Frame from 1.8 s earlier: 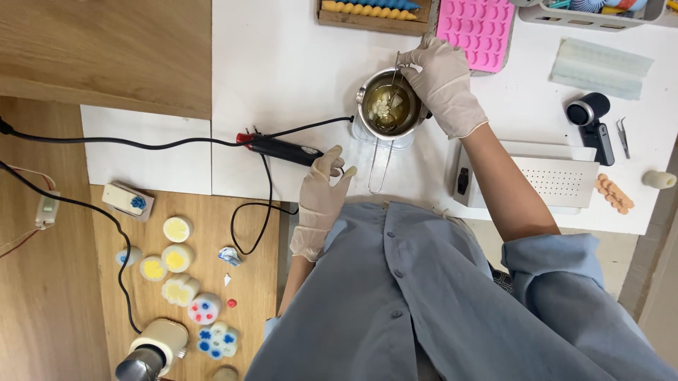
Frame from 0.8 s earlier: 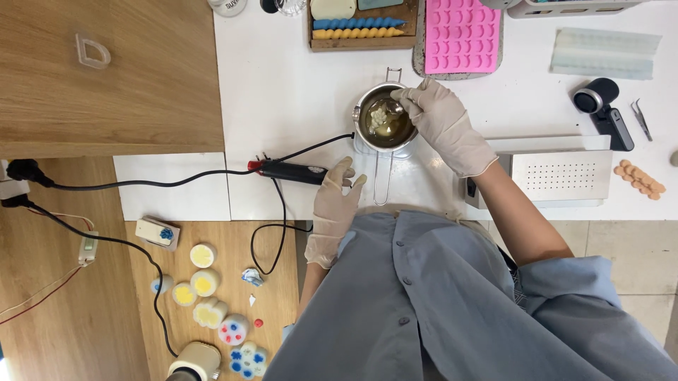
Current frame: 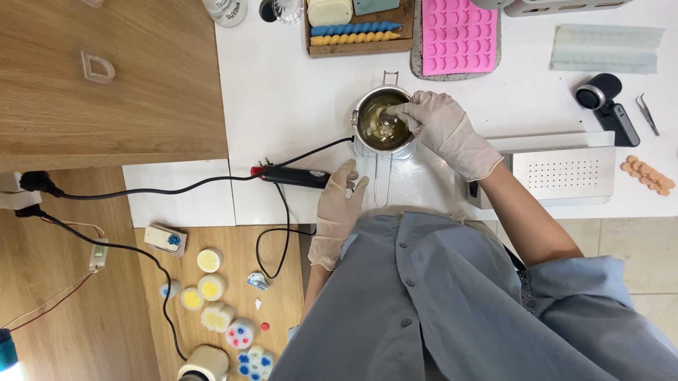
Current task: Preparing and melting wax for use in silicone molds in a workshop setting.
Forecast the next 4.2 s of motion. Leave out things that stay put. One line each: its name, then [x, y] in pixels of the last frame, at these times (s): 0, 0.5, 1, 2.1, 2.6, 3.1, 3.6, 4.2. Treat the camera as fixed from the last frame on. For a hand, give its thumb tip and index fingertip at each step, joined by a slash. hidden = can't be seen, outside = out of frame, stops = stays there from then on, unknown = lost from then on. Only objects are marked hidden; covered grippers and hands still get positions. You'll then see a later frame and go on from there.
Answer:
left hand: [366, 182]/[352, 162] [366, 181]/[353, 161] [365, 183]/[352, 162] [366, 183]/[354, 164] [366, 184]/[353, 164] [367, 190]/[352, 172] [379, 188]/[349, 175] outside/[560, 353]
right hand: [405, 117]/[392, 113] [408, 125]/[392, 118] [406, 132]/[389, 122] [403, 131]/[387, 114] [396, 124]/[385, 108] [399, 122]/[390, 114] [396, 123]/[389, 116] [402, 117]/[400, 106]

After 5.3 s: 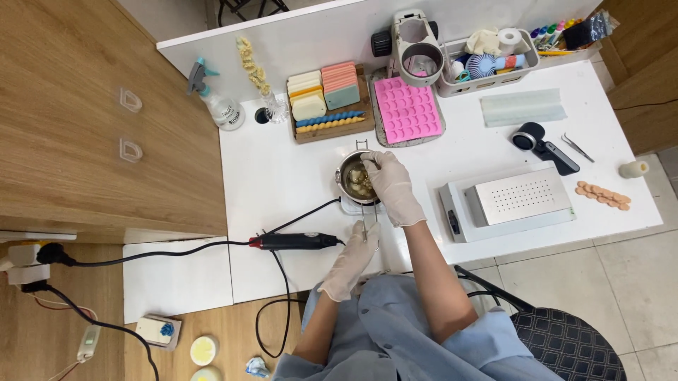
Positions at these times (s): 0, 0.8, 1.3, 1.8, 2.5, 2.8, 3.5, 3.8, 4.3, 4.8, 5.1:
left hand: [377, 228]/[357, 221] [339, 217]/[351, 222] [342, 212]/[353, 226] [337, 204]/[353, 221] [341, 203]/[348, 227] stops
right hand: [367, 162]/[365, 156] [372, 153]/[393, 144] [373, 164]/[380, 155] [369, 159]/[367, 164] stops

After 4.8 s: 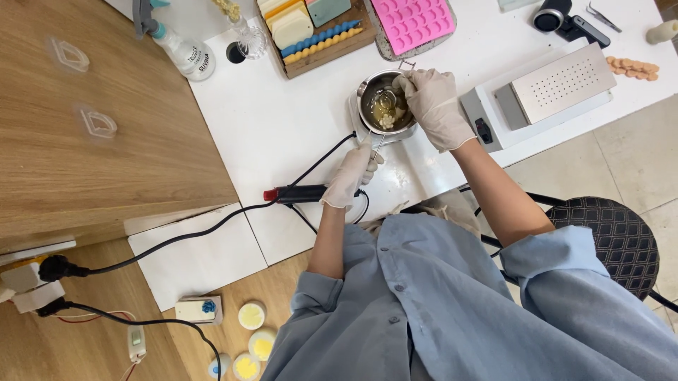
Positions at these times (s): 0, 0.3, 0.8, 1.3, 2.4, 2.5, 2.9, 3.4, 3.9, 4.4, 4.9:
metal stirring spoon: [398, 89] [398, 87] [398, 95] [399, 88] [396, 96] [395, 100] [395, 102] [396, 95] [396, 93] [397, 97] [402, 86]
right hand: [403, 79]/[401, 87] [410, 73]/[403, 86] [403, 89]/[399, 91] [403, 80]/[399, 84] [401, 99]/[396, 92] [399, 102]/[398, 97] [402, 102]/[401, 97] [402, 96]/[396, 91] stops

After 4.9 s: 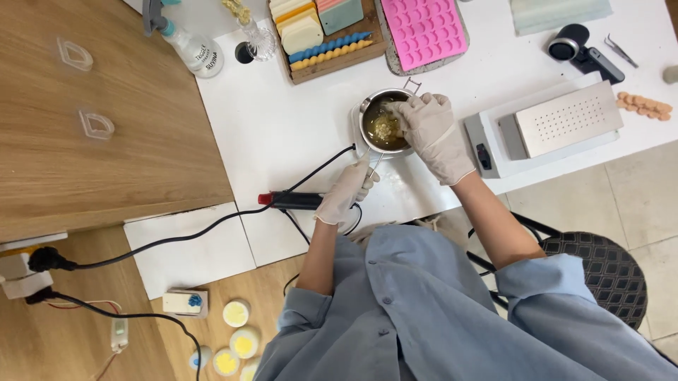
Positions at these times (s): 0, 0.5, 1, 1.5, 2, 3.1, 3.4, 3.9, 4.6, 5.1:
steel melting pot with wire handle: [390, 122] [386, 115] [387, 112] [381, 111] [380, 110] [381, 108] [382, 107] [383, 108] stops
metal stirring spoon: [397, 111] [392, 108] [395, 106] [390, 107] [392, 102] [398, 95] [400, 96] [394, 91] [398, 99] [392, 103]
left hand: [365, 152]/[374, 180] [365, 148]/[376, 175] [367, 143]/[377, 172] [365, 149]/[377, 172] [366, 141]/[378, 170] [360, 141]/[370, 171] [362, 138]/[373, 169] [364, 140]/[373, 171] stops
right hand: [399, 120]/[391, 109] [397, 114]/[390, 107] [403, 113]/[394, 107] [397, 111]/[397, 107] [400, 108]/[394, 104] [406, 100]/[400, 96] [407, 95]/[402, 91] [410, 105]/[396, 94] [408, 104]/[401, 100] [396, 110]/[393, 106]

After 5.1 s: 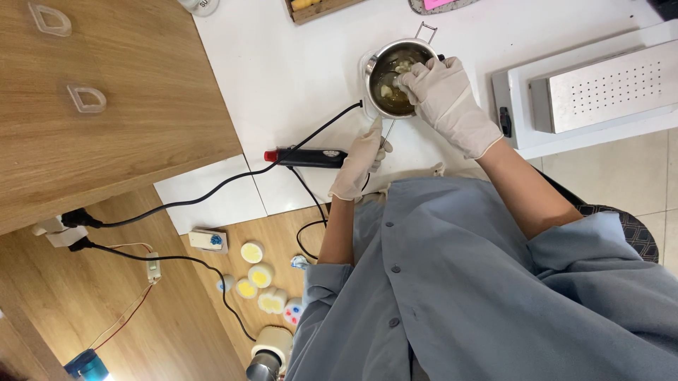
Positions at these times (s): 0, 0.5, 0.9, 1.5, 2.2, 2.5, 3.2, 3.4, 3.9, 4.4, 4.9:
right hand: [410, 87]/[406, 82] [412, 89]/[403, 79] [404, 92]/[403, 88] [410, 89]/[408, 84] [405, 79]/[401, 74] [405, 85]/[397, 74] [417, 75]/[415, 72] [412, 89]/[414, 89] [410, 92]/[407, 87] [420, 94]/[408, 83] [421, 85]/[412, 85]

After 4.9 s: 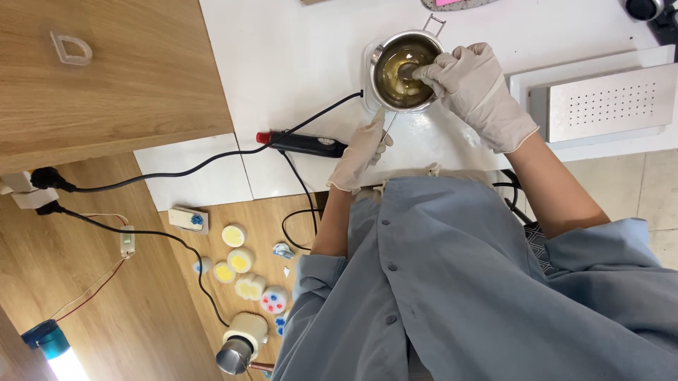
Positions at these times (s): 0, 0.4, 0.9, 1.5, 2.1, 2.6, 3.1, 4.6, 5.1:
steel melting pot with wire handle: [409, 72] [408, 72] [408, 71] [409, 73] [413, 69] [416, 65] [419, 64] [376, 73] [382, 79]
metal stirring spoon: [416, 72] [415, 78] [410, 76] [412, 78] [422, 69] [428, 69] [435, 66] [402, 59] [389, 75]
left hand: [381, 111]/[386, 144] [380, 109]/[386, 145] [382, 109]/[388, 143] [381, 108]/[386, 143] [387, 108]/[394, 141] [392, 104]/[401, 138] [394, 105]/[397, 134] [364, 133]/[349, 102] [360, 131]/[351, 104]
right hand: [431, 80]/[422, 78] [428, 84]/[420, 80] [424, 86]/[413, 76] [426, 87]/[417, 80] [429, 75]/[422, 68] [438, 74]/[433, 69] [442, 65]/[437, 66] [410, 57]/[407, 65] [396, 70]/[394, 73]

